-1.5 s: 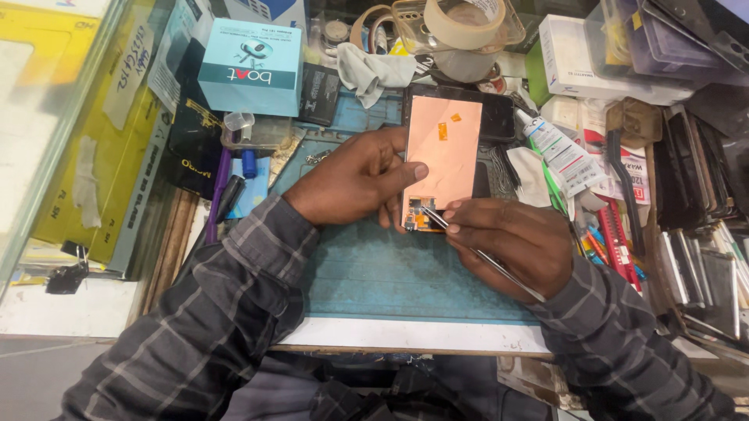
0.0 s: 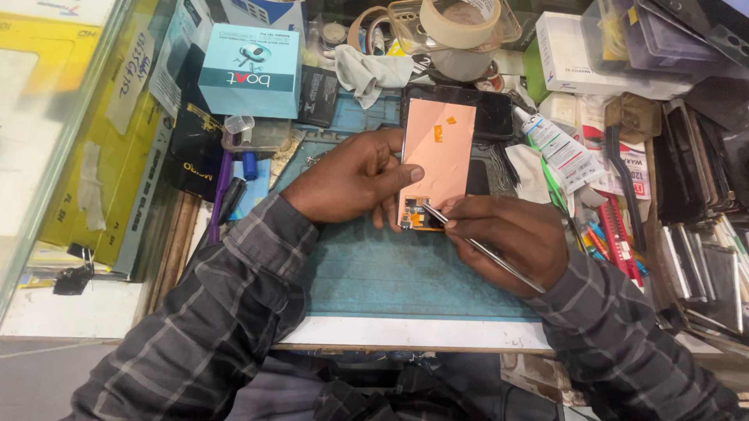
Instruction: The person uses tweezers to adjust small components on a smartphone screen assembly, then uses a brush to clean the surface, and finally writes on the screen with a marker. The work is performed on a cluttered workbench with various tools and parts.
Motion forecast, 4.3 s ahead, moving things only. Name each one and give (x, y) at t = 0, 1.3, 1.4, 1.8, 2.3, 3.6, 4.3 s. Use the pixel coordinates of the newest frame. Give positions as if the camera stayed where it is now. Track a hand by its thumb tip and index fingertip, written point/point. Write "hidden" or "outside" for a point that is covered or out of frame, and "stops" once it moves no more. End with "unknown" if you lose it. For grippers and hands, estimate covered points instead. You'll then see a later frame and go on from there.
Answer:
copper-backed phone screen assembly: (437, 164) (423, 145) (422, 148) (424, 149) (421, 156) stops
metal tweezers: (482, 249) (446, 248) stops
black cleaning brush: (626, 187) (621, 167) (621, 166) (649, 134) (445, 188) (437, 212) (472, 186)
left hand: (421, 171)/(426, 165) (409, 150)/(418, 141) (408, 152)/(417, 139) (410, 151)/(420, 142) (409, 157)/(412, 159) (409, 162)/(414, 160) (408, 162)/(416, 153)
right hand: (457, 239)/(457, 227) (591, 172)/(615, 180) (618, 183)/(644, 176) (623, 143)/(659, 141) (484, 209)/(456, 190) (466, 222)/(442, 209) (476, 227)/(453, 202)

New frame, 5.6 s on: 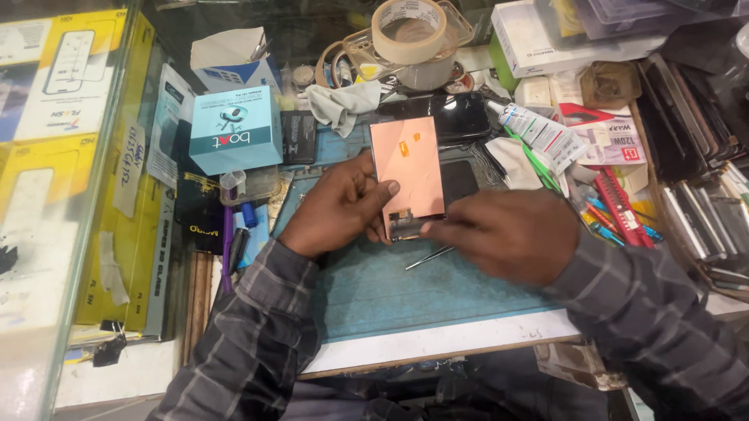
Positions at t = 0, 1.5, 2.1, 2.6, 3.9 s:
black cleaning brush: (427, 229) (416, 231) (430, 202) (429, 201) (416, 228)

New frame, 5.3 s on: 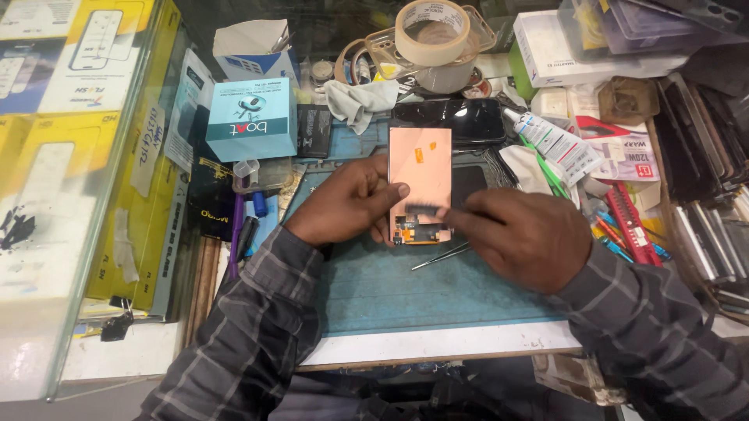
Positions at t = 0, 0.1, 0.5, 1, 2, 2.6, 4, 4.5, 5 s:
copper-backed phone screen assembly: (420, 186) (420, 187) (419, 185) (420, 184) (422, 190) (425, 197) (426, 204) stops
black cleaning brush: (438, 212) (429, 231) (445, 212) (450, 201) (451, 216) (443, 222) (440, 228) (445, 221) (436, 229)
left hand: (408, 188)/(415, 187) (407, 188)/(416, 184) (405, 186)/(411, 190) (407, 187)/(415, 181) (410, 190)/(415, 193) (414, 197)/(418, 203) (415, 205)/(421, 206) (414, 201)/(421, 203) (416, 204)/(422, 209)
right hand: (466, 240)/(442, 224) (462, 243)/(441, 226) (470, 240)/(445, 224) (487, 222)/(463, 204) (491, 221)/(453, 204) (485, 224)/(446, 210) stops

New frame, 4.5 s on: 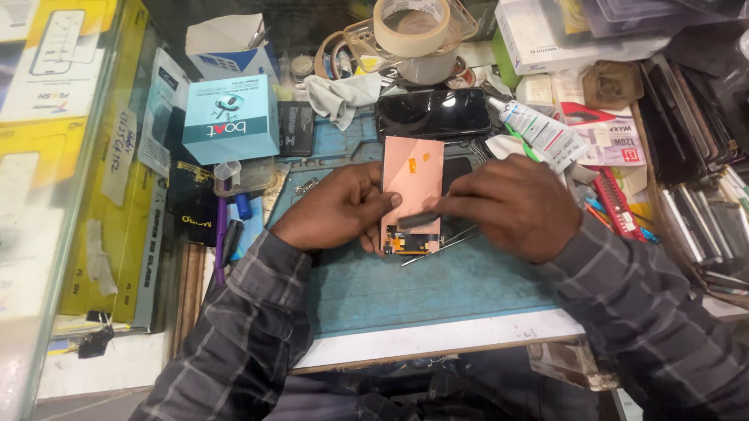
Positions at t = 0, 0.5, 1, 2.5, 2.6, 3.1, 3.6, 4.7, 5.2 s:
copper-backed phone screen assembly: (412, 195) (411, 200) (413, 203) (414, 204) (414, 200) (403, 181) (393, 167) (408, 179) (408, 181)
metal tweezers: (446, 246) (446, 246) (446, 246) (446, 246) (446, 246) (446, 246) (446, 246) (484, 224) (478, 230)
black cleaning brush: (431, 216) (423, 225) (417, 237) (418, 234) (434, 215) (580, 95) (578, 140) stops
left hand: (399, 198)/(407, 199) (401, 201)/(408, 205) (402, 203)/(406, 207) (399, 204)/(406, 210) (401, 200)/(402, 208) (388, 183)/(395, 182) (379, 174)/(388, 165) (394, 187)/(403, 174) (394, 190)/(404, 180)
right hand: (466, 218)/(431, 208) (468, 218)/(434, 209) (461, 230)/(425, 220) (464, 224)/(430, 215) (471, 221)/(435, 208) (595, 111)/(587, 103) (490, 230)/(489, 216) (462, 234)/(466, 218) (457, 240)/(461, 227)

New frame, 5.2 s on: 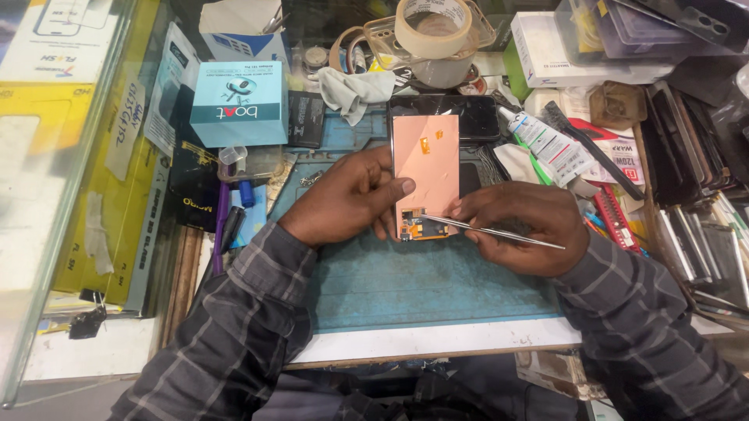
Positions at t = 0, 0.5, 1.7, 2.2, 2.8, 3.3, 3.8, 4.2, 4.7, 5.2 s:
copper-backed phone screen assembly: (426, 177) (425, 179) (426, 183) (426, 192) (427, 193) (423, 188) (427, 185) (432, 188) (421, 172) (419, 164)
metal tweezers: (493, 232) (501, 229) (502, 236) (489, 244) (491, 241) (506, 226) (442, 242) (445, 263) (452, 279) (453, 278)
left hand: (412, 184)/(420, 175) (412, 185)/(423, 174) (413, 187)/(424, 181) (411, 192)/(426, 184) (411, 193)/(425, 183) (410, 189)/(420, 186) (414, 190)/(422, 186) (416, 194)/(425, 187) (408, 174)/(415, 169) (404, 166)/(413, 156)
right hand: (471, 240)/(477, 227) (476, 234)/(483, 221) (477, 244)/(479, 230) (466, 256)/(472, 241) (461, 255)/(475, 240) (477, 238)/(478, 221) (434, 244)/(432, 215) (438, 254)/(434, 237) (429, 272)/(439, 247) (451, 253)/(443, 239)

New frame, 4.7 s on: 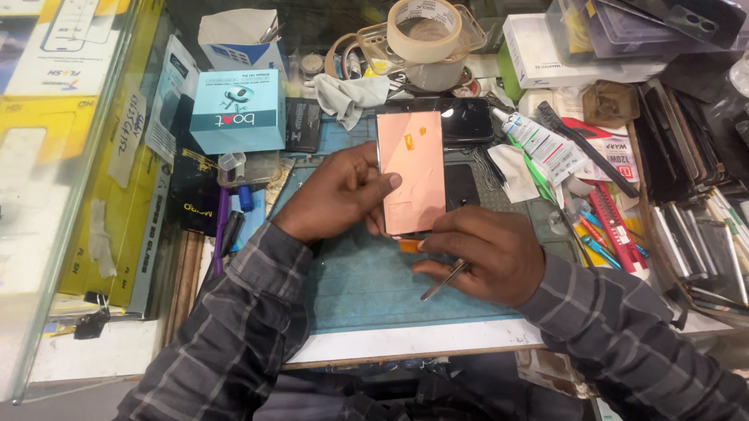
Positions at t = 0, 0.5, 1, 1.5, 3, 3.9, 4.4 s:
copper-backed phone screen assembly: (412, 175) (410, 167) (420, 175) (418, 171) (418, 166) (407, 153) (407, 155)
metal tweezers: (445, 280) (445, 279) (456, 241) (473, 228) (474, 215) (507, 183) (514, 191)
left hand: (399, 177)/(407, 172) (396, 169)/(406, 159) (404, 182)/(415, 175) (403, 178)/(412, 170) (407, 180)/(412, 170) (406, 197)/(406, 153) (406, 195)/(410, 155)
right hand: (421, 273)/(430, 248) (444, 254)/(434, 241) (435, 226)/(440, 208) (437, 221)/(458, 204) (445, 216)/(459, 174) (464, 195)/(453, 191) (466, 199)/(456, 187)

